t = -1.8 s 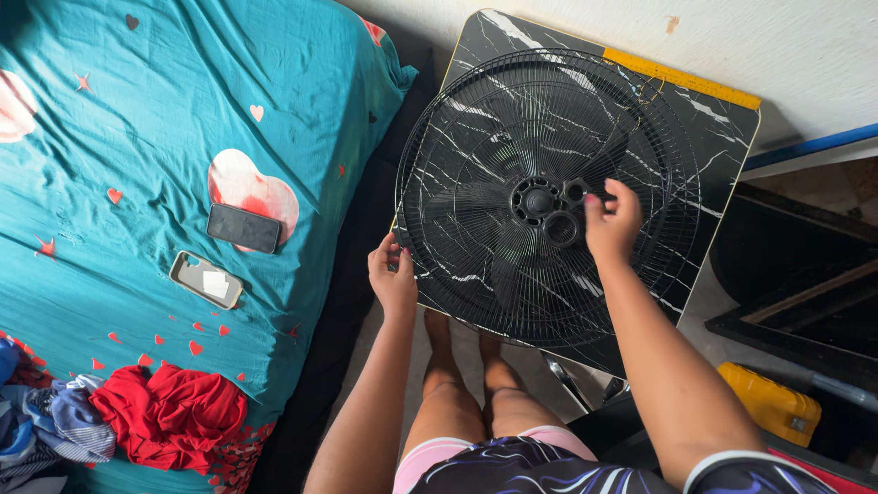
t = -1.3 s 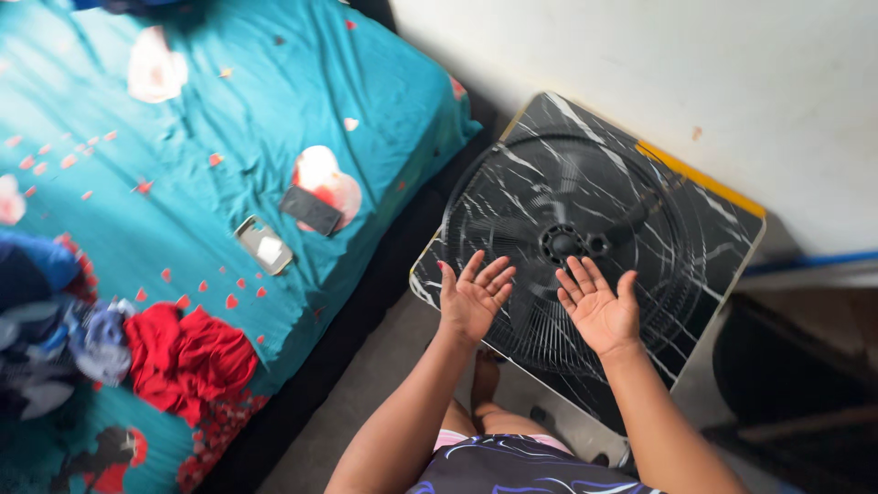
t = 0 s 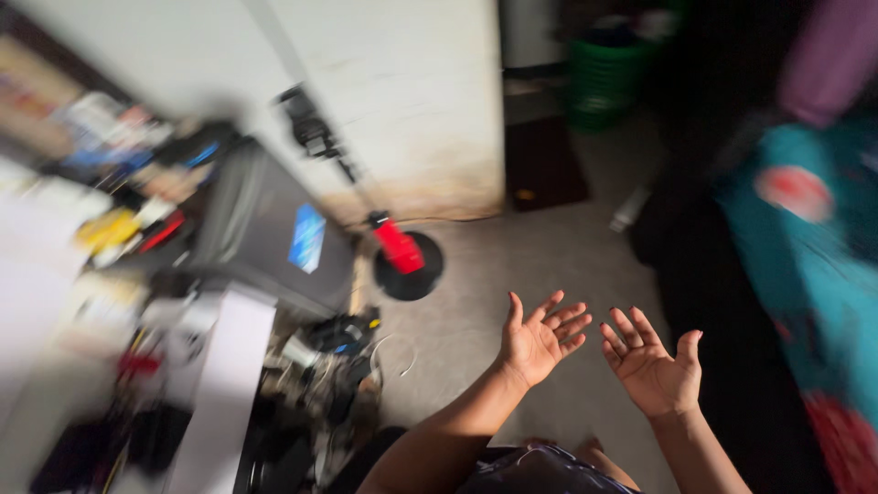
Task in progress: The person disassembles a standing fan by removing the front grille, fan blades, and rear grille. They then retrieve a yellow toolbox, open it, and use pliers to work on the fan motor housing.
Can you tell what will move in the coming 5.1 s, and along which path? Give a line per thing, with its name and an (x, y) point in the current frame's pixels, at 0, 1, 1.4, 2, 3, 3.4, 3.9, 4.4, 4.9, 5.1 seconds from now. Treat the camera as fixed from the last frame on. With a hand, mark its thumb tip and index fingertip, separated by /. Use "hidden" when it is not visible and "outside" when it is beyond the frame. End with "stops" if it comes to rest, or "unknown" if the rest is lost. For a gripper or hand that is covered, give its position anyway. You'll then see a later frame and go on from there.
black and red standing fan: (354, 181) (354, 181) (354, 181) (354, 181) (356, 163) (353, 162) (349, 162) (375, 188) (371, 205) (380, 216)
left hand: (508, 293)/(563, 293) (320, 236)/(344, 220) (307, 195)/(321, 197) (307, 161)/(307, 164) (290, 115)/(289, 108) (288, 112)/(288, 102) (288, 114)/(287, 103) (345, 184)/(344, 176) (370, 181)/(369, 179) (379, 186)/(376, 182)
right hand: (708, 326)/(632, 311) (438, 167)/(407, 190) (367, 174)/(359, 182) (334, 155)/(330, 165) (335, 156)/(335, 171) (326, 155)/(325, 171) (333, 153)/(327, 169) (381, 185)/(380, 196) (413, 203)/(412, 211) (416, 202)/(414, 209)

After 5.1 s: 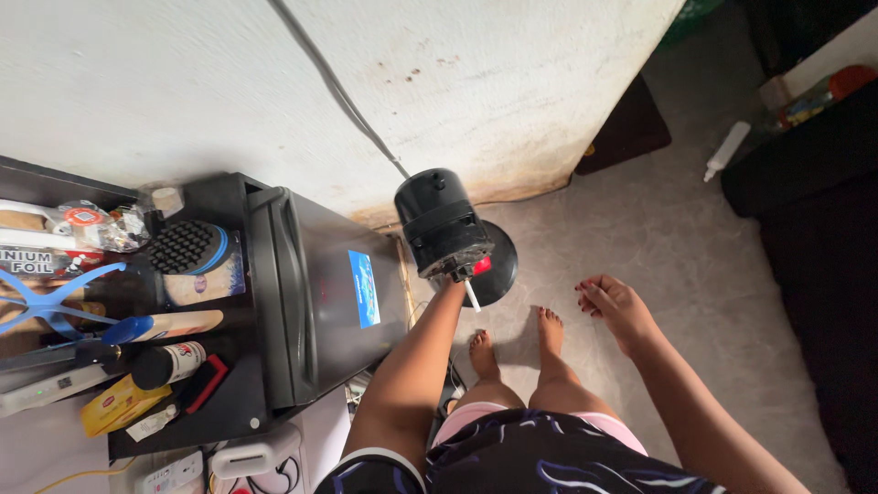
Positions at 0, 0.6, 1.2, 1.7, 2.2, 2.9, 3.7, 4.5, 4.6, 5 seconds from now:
black and red standing fan: (449, 239) (574, 267) (710, 320) (723, 319) (761, 327) (740, 313) stops
left hand: (475, 228)/(463, 219) (605, 279)/(593, 252) (728, 327)/(718, 303) (744, 363)/(731, 341) (835, 386)/(804, 361) (760, 386)/(770, 364) (839, 425)/(832, 386) (814, 407)/(797, 365) (816, 408)/(800, 366) (812, 407)/(801, 374)
right hand: (588, 286)/(579, 292) (691, 372)/(676, 373) (835, 445)/(817, 448) (799, 449)/(783, 449) (844, 476)/(825, 476) (828, 436)/(808, 443) (793, 368)/(783, 375) (800, 374)/(783, 377) (798, 372)/(781, 376) (814, 386)/(801, 391)

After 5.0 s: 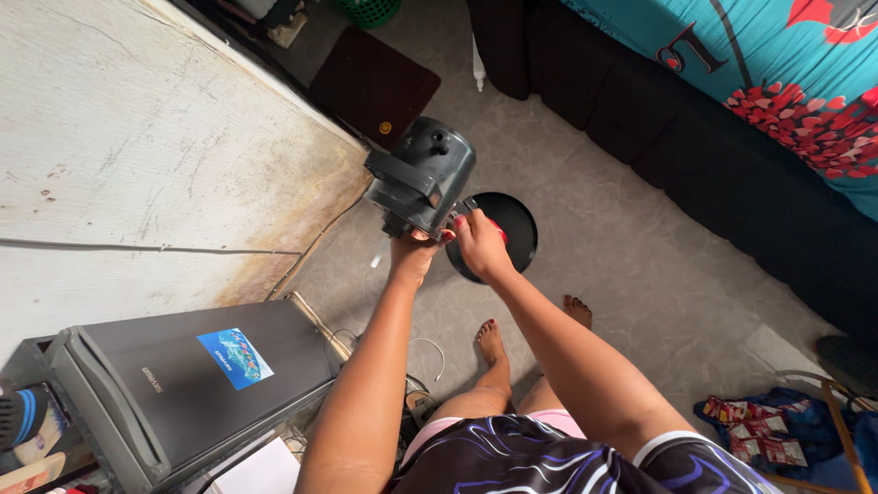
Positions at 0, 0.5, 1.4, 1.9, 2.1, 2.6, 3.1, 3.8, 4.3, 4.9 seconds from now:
black and red standing fan: (428, 189) (431, 189) (438, 185) (439, 190) (438, 192) (458, 181) (458, 181) (458, 181) hidden hidden
left hand: (453, 236)/(440, 216) (453, 234)/(441, 219) (451, 236)/(444, 220) (452, 236)/(446, 221) (453, 239)/(444, 222) (445, 266)/(435, 257) (385, 411)/(390, 400) outside outside outside
right hand: (456, 218)/(461, 227) (447, 215)/(459, 229) (461, 208)/(444, 220) (455, 213)/(454, 225) (456, 215)/(453, 225) (478, 266)/(476, 273) (425, 322)/(432, 337) outside outside outside

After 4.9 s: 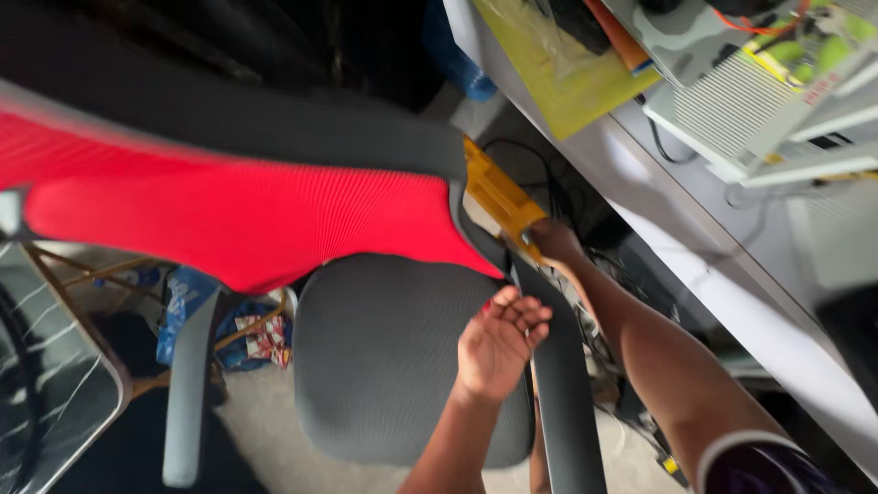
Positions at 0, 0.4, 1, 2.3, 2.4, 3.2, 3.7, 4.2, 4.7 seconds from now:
yellow toolbox: (505, 203) (493, 194) (516, 224) outside outside outside (369, 440) (383, 435) (375, 437)
left hand: (483, 308)/(514, 295) (504, 311)/(525, 289) (512, 303)/(531, 293) (357, 477)/(375, 467) (349, 489)/(367, 479) outside outside outside outside/(249, 490)
right hand: (531, 234)/(532, 229) (490, 208)/(496, 182) (516, 238)/(526, 227) outside outside outside outside/(317, 492) outside/(337, 474) outside/(399, 482)

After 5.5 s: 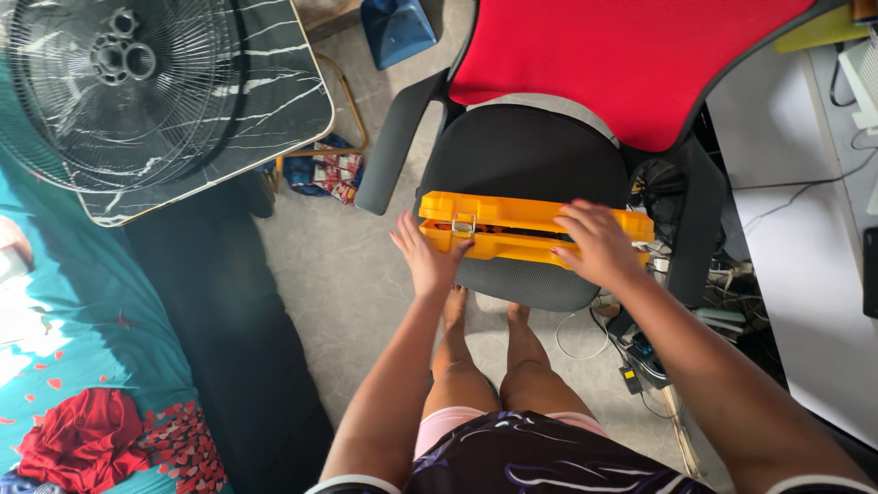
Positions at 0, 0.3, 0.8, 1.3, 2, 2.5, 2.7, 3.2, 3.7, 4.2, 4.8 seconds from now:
yellow toolbox: (528, 231) (528, 233) (527, 229) (528, 227) (530, 229) (533, 230) (531, 226) (530, 233) (524, 257) (522, 278) (547, 203)
left hand: (469, 244)/(407, 213) (467, 243)/(410, 235) (472, 225)/(449, 226) (462, 227)/(434, 233) (472, 226)/(419, 216) (474, 216)/(477, 198) (474, 215)/(477, 196) (473, 231)/(469, 208) (450, 279)/(434, 276) (430, 335)/(442, 320) (442, 285)/(457, 273)
right hand: (552, 251)/(557, 218) (516, 235)/(519, 225) (512, 228)/(514, 219) (510, 226)/(514, 216) (610, 224)/(622, 213) (612, 237)/(622, 224) (613, 248)/(614, 227) (529, 237)/(530, 221) (513, 287)/(516, 271) (505, 325)/(507, 308) (587, 140)/(585, 126)

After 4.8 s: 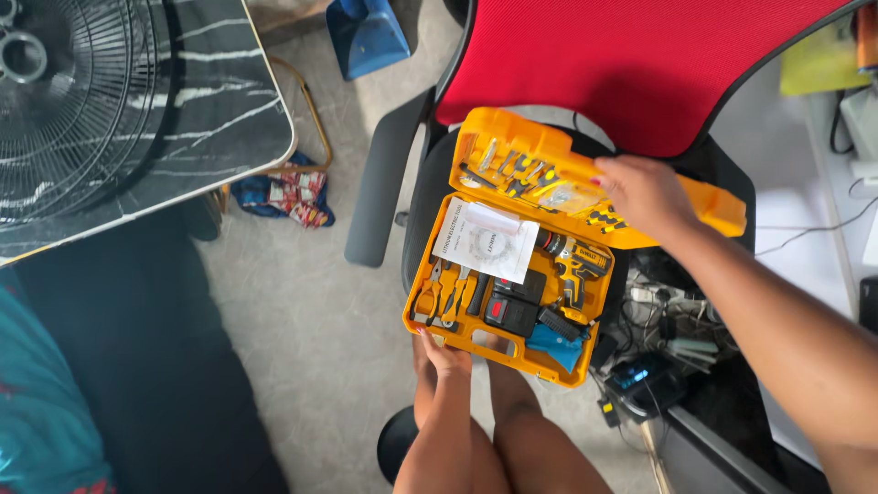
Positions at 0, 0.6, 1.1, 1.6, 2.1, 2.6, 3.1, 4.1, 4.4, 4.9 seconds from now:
yellow toolbox: (538, 240) (548, 189) (557, 165) stops
red and black office chair: (576, 96) (576, 96) (576, 96) (576, 96) (607, 19) (633, 50) (458, 129) stops
yellow-handled pliers: (429, 292) (429, 292) (429, 292) (429, 292) (429, 292) (429, 292) (429, 292) (461, 235) stops
left hand: (419, 330)/(435, 313) (440, 296)/(452, 278) (470, 286)/(483, 287) (379, 291)/(370, 287) (380, 226)/(363, 235) (375, 211)/(357, 212) (451, 285)/(443, 274) (454, 285)/(438, 266) (456, 281)/(439, 267) (457, 278)/(445, 271)
right hand: (599, 182)/(596, 165) (634, 77)/(627, 57) (621, 41)/(615, 23) (756, 157)/(792, 141) (759, 223)/(753, 239) (752, 266)/(751, 279) (486, 276)/(489, 275) (460, 251)/(470, 262) (460, 251)/(470, 254) (467, 260)/(472, 261)

